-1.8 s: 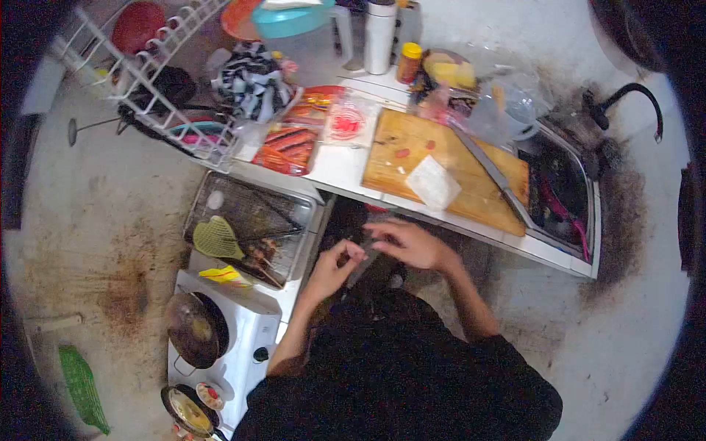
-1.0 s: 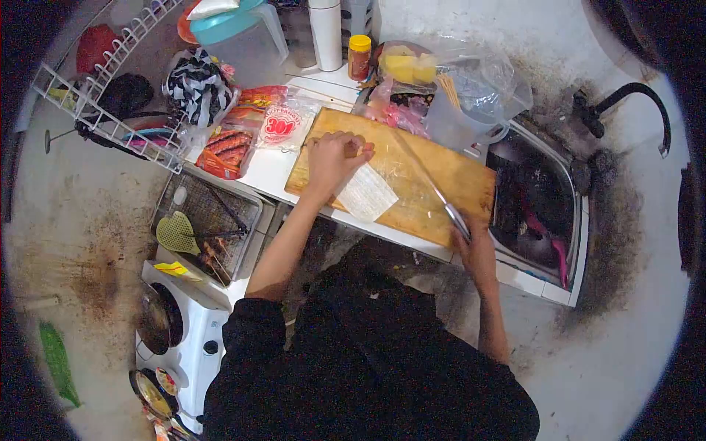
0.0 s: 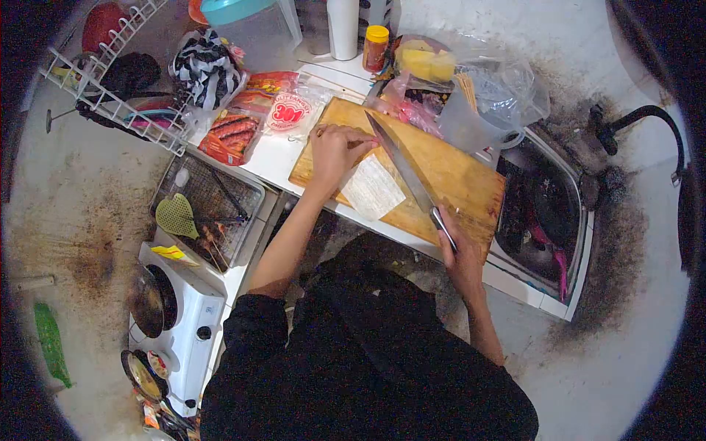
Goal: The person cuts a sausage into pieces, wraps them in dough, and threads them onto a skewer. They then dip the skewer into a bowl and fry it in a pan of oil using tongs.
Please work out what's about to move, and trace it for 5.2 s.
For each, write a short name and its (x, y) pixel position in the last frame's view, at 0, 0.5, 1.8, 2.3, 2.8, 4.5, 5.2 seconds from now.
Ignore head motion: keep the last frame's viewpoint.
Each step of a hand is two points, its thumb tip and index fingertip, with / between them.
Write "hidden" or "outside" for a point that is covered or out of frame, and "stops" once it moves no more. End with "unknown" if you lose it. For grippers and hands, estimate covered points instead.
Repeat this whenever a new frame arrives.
large steel kitchen knife: (413, 181) (409, 182) (425, 212) (419, 212) (414, 211) (418, 219) (465, 208)
left hand: (376, 146)/(371, 140) (376, 145)/(370, 140) (385, 209)/(372, 171) (384, 205)/(368, 170) unknown
right hand: (441, 235)/(443, 208) (440, 236)/(441, 212) (455, 277)/(457, 250) (454, 278)/(454, 251) (452, 282)/(449, 255) (462, 300)/(461, 270) (493, 272)/(496, 246)

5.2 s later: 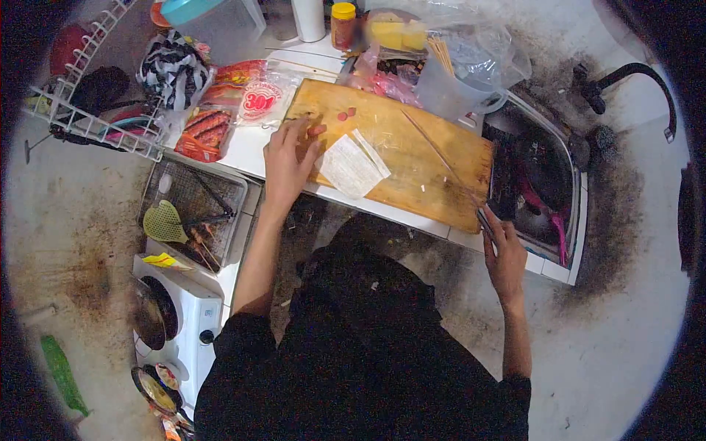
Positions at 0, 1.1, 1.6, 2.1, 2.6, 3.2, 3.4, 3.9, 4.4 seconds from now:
large steel kitchen knife: (452, 174) (381, 168) (376, 158) (427, 156) (434, 161) stops
small pink sausage piece: (320, 129) (330, 128) (325, 124) (333, 116) (383, 165) (382, 167) (383, 165) (378, 158) hidden
left hand: (319, 146)/(311, 123) (332, 130)/(326, 125) (325, 127)/(320, 122) (336, 123)/(334, 112) (382, 170)/(382, 164) (381, 173)/(379, 164) (380, 172)/(378, 163) (371, 156)/(369, 154) (372, 154)/(364, 149)
right hand: (490, 240)/(489, 213) (421, 219)/(415, 189) (418, 209)/(406, 179) (467, 215)/(461, 185) (403, 183)/(400, 171) (395, 178)/(393, 169) (391, 171)/(394, 164) (389, 167)/(386, 155) (384, 158)/(379, 148)

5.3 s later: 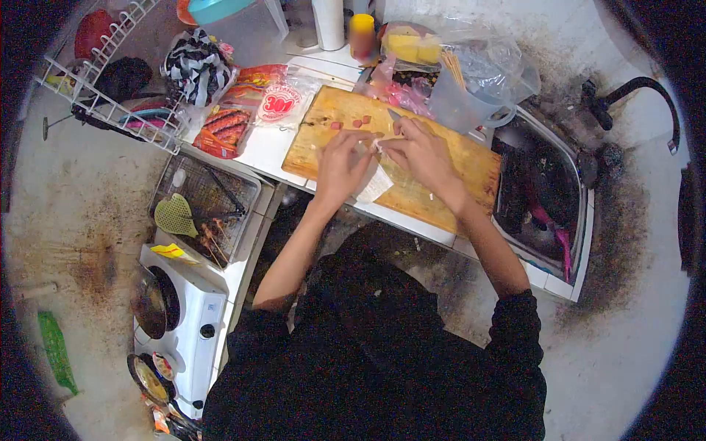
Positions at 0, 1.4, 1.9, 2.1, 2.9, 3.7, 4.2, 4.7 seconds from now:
bamboo skewer: hidden hidden hidden hidden (460, 67) (479, 42) (453, 41) (475, 92)
white dough strip: (377, 146) (396, 150) (398, 155) (402, 141) (447, 84) (441, 80) (451, 84) (427, 82)
small pink sausage piece: hidden (395, 147) (397, 152) (401, 139) hidden hidden hidden (428, 81)
bundle of bamboo skewers: (453, 69) (453, 69) (453, 69) (453, 69) (453, 69) (474, 56) (460, 64) (466, 69)
left hand: (373, 155)/(371, 140) (393, 162)/(384, 145) (395, 161)/(387, 144) (399, 144)/(386, 123) (447, 89)/(435, 54) (444, 89)/(428, 34) (450, 90)/(439, 33) (430, 93)/(405, 45)
right hand: (392, 155)/(385, 144) (404, 159)/(404, 143) (421, 152)/(420, 138) (469, 77)/(474, 65) (466, 67)/(466, 60) (476, 4)/outside outside (599, 28)/(592, 18)

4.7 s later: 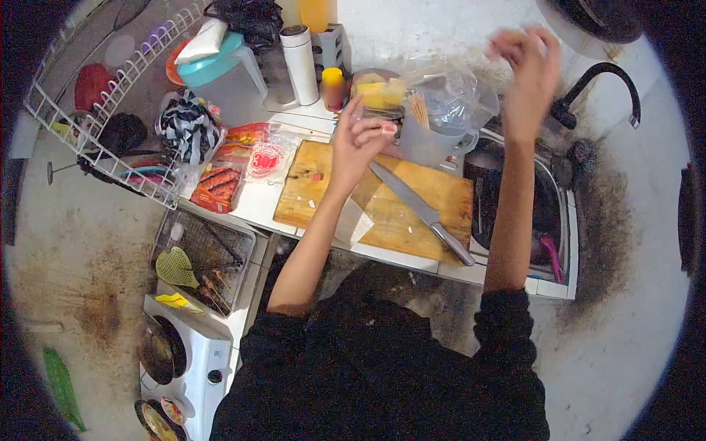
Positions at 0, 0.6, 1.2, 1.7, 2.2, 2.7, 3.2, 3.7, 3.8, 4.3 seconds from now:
bamboo skewer: (425, 128) (454, 213) (454, 233) (425, 250) (423, 243) (410, 229) (387, 222) (375, 221) (374, 221) (369, 220)
white dough strip: (388, 129) (362, 199) (370, 194) (356, 185) (361, 184) (342, 167) (326, 180) (333, 177) stops
left hand: (391, 139)/(366, 99) (367, 207)/(316, 150) (373, 202)/(327, 149) (366, 196)/(306, 145) (368, 195)/(302, 146) (349, 180)/(323, 149) (328, 190)/(327, 161) (332, 186)/(331, 168) (328, 186)/(328, 171) (330, 185)/(330, 175)
right hand: (525, 41)/(519, 32) (545, 234)/(540, 224) (541, 274)/(539, 261) (488, 330)/(495, 319) (483, 320)/(493, 311) (462, 284)/(479, 285) (444, 255)/(441, 241) (406, 263)/(400, 241) (406, 264)/(399, 240) (398, 260)/(390, 236)

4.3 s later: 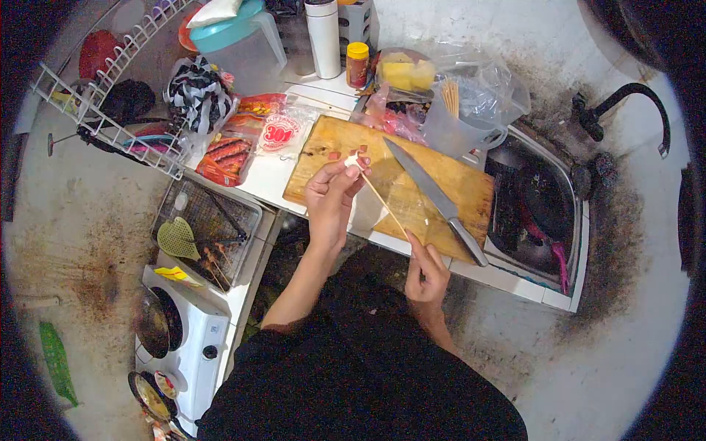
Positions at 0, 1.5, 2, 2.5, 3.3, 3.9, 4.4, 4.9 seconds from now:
large steel kitchen knife: (437, 198) (437, 197) (402, 227) (391, 232) (372, 202) (396, 241) (441, 194) (440, 193)
bamboo skewer: (388, 211) (395, 172) stops
white dough strip: (354, 162) (389, 148) stops
small pink sausage piece: hidden (353, 153) (353, 153) (353, 153) (353, 153) (353, 153) (351, 153) (373, 194)
left hand: (351, 169)/(353, 158) (372, 228)/(374, 203) (363, 227)/(364, 203) (367, 219)/(356, 192) (369, 220)/(355, 192) (369, 220)/(355, 194) (349, 160)/(344, 146) (370, 198)/(367, 190)
right hand: (414, 256)/(410, 230) (464, 250)/(469, 221) (434, 293)/(435, 264) (420, 297)/(419, 268) (403, 260)/(399, 228) (433, 314)/(434, 284) (463, 244)/(465, 218) (403, 228)/(401, 214)

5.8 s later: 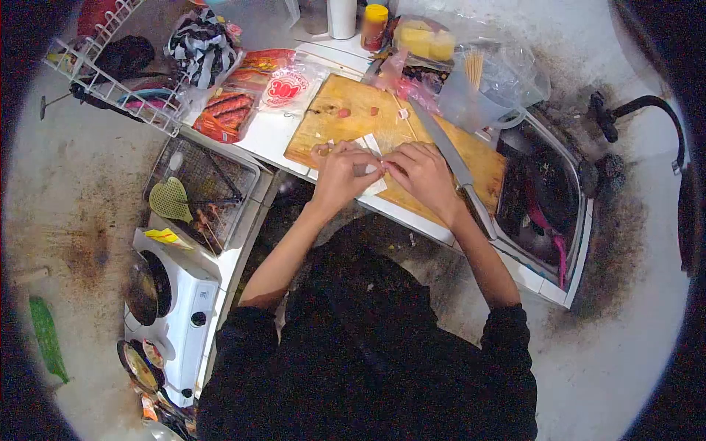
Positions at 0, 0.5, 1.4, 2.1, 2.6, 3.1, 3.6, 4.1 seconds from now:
bamboo skewer: (411, 133) (411, 133) (411, 133) (411, 133) (411, 133) (415, 136) (409, 137) (388, 146)
white dough strip: (403, 114) (403, 114) (403, 114) (403, 114) (403, 114) (403, 114) (383, 118) (378, 140)
white dough strip: (376, 154) (377, 155) (372, 148) (370, 138) (380, 141) (376, 144) (342, 125) (321, 118)
small pink sausage piece: (383, 165) (383, 164) (375, 149) (378, 144) (381, 140) (375, 143) (342, 123) (321, 118)
left hand: (383, 176)/(380, 165) (379, 170)/(375, 163) (373, 158)/(369, 149) (367, 171)/(362, 150) (379, 159)/(372, 140) (378, 151)/(374, 139) (338, 127)/(339, 110) (312, 120)/(322, 104)
right hand: (393, 169)/(394, 162) (392, 172)/(390, 163) (385, 153)/(380, 143) (382, 146)/(381, 137) (390, 147)/(390, 138) (417, 155)/(421, 146) (431, 158)/(428, 149) (439, 178)/(432, 165)

